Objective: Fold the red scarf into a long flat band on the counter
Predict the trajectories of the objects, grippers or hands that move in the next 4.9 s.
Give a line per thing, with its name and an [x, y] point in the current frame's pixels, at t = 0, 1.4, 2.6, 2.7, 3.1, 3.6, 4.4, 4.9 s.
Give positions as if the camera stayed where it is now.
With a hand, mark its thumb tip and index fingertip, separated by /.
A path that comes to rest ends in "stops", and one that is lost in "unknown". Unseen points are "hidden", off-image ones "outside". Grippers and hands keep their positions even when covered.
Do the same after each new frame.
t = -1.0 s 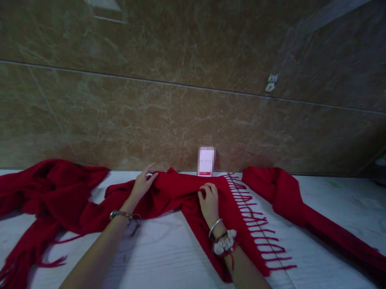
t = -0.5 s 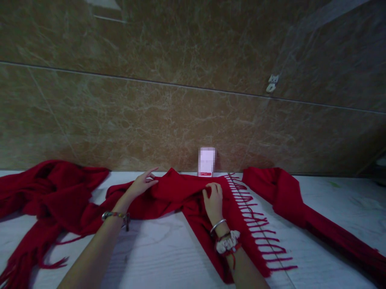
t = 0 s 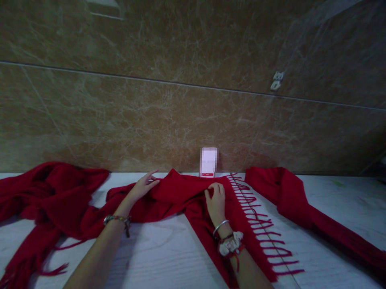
left hand: [159, 183]/[160, 172] [153, 183]/[152, 170] [157, 181]/[148, 166] [158, 189]/[153, 169] [148, 181]/[148, 167] [143, 174]/[137, 165] [143, 183]/[146, 168] [148, 168]/[145, 161]
right hand: [208, 190]/[207, 190] [195, 197]/[191, 199] [216, 186]/[212, 184] [208, 189]/[204, 184] [196, 195]/[195, 191] [218, 183]/[215, 182] [203, 189]/[200, 191] [211, 185]/[209, 187]

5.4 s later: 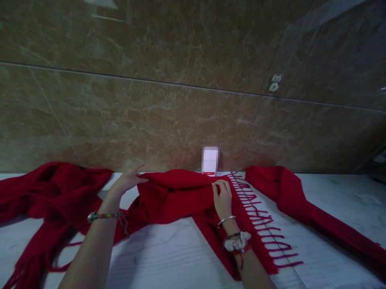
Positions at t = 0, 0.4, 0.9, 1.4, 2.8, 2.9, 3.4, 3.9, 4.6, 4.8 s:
red fringed scarf: [184, 194] [184, 194] [178, 195] [179, 195] [180, 197] [180, 196] [187, 192] [187, 193] [191, 195] [192, 197]
right hand: [215, 183]/[212, 185] [213, 185]/[211, 183] [192, 202]/[190, 198] [208, 185]/[206, 186] [194, 199]/[191, 197] [195, 198]/[192, 194] [222, 180]/[220, 181] [205, 189]/[203, 182] [221, 180]/[220, 184] [213, 185]/[212, 181]

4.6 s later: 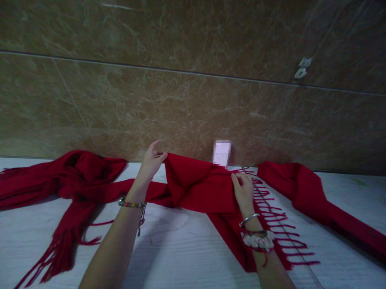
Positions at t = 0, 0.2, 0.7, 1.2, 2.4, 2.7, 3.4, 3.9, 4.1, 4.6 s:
left hand: [167, 154]/[160, 141] [177, 170]/[172, 161] [169, 169]/[165, 154] [166, 167]/[162, 155] [170, 171]/[163, 154] [160, 161]/[154, 148] [169, 166]/[164, 153] [171, 167]/[168, 148] [164, 155]/[160, 139] [189, 190]/[188, 164]
right hand: [234, 174]/[233, 178] [226, 178]/[225, 174] [205, 204]/[202, 194] [212, 186]/[210, 186] [215, 185]/[212, 178] [223, 180]/[220, 180] [213, 190]/[210, 184] [228, 173]/[225, 174] [240, 166]/[237, 167] [215, 192]/[213, 182]

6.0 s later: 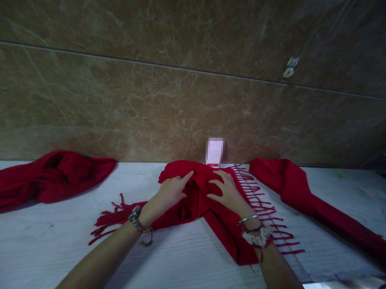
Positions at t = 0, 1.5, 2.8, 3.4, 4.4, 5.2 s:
red fringed scarf: [200, 193] [203, 188] [199, 191] [208, 182] [209, 184] [202, 187]
left hand: [182, 192]/[191, 171] [155, 160]/[152, 140] [180, 191]/[186, 168] [153, 157]/[156, 139] [168, 155]/[174, 136] [145, 160]/[153, 156]
right hand: [208, 194]/[209, 184] [237, 173]/[235, 174] [208, 190]/[202, 176] [242, 163]/[236, 162] [220, 162]/[217, 160] [216, 175]/[211, 176]

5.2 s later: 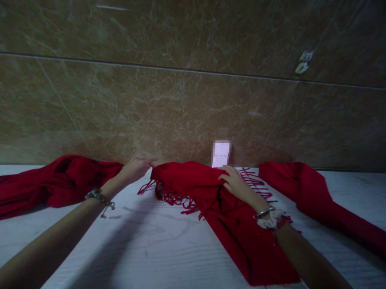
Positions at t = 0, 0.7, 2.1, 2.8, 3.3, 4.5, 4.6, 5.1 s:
red fringed scarf: [208, 193] [218, 199] [186, 218] [189, 224] [192, 230] [194, 228] [195, 227] [191, 231]
left hand: [149, 164]/[157, 159] [198, 193]/[212, 171] unknown
right hand: [222, 180]/[217, 181] [231, 193]/[226, 192] [228, 209]/[230, 187] [228, 203]/[230, 186] [229, 212]/[228, 193] unknown

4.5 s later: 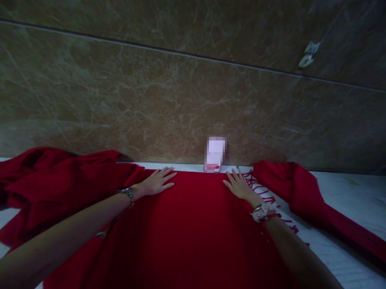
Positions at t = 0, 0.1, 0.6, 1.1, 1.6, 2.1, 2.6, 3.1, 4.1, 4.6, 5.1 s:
red fringed scarf: [184, 229] [185, 228] [180, 232] [176, 234] [175, 233] [176, 234] [175, 236] [169, 233] [169, 229] [170, 234] [172, 234]
left hand: [174, 184]/[177, 174] [175, 184]/[177, 174] [174, 186]/[177, 177] [179, 187]/[181, 178] [187, 191]/[190, 181] [188, 188]/[190, 178] [125, 176]/[129, 168] [94, 180]/[102, 178] [124, 178]/[129, 168] [133, 191]/[138, 179] [140, 193]/[145, 180]

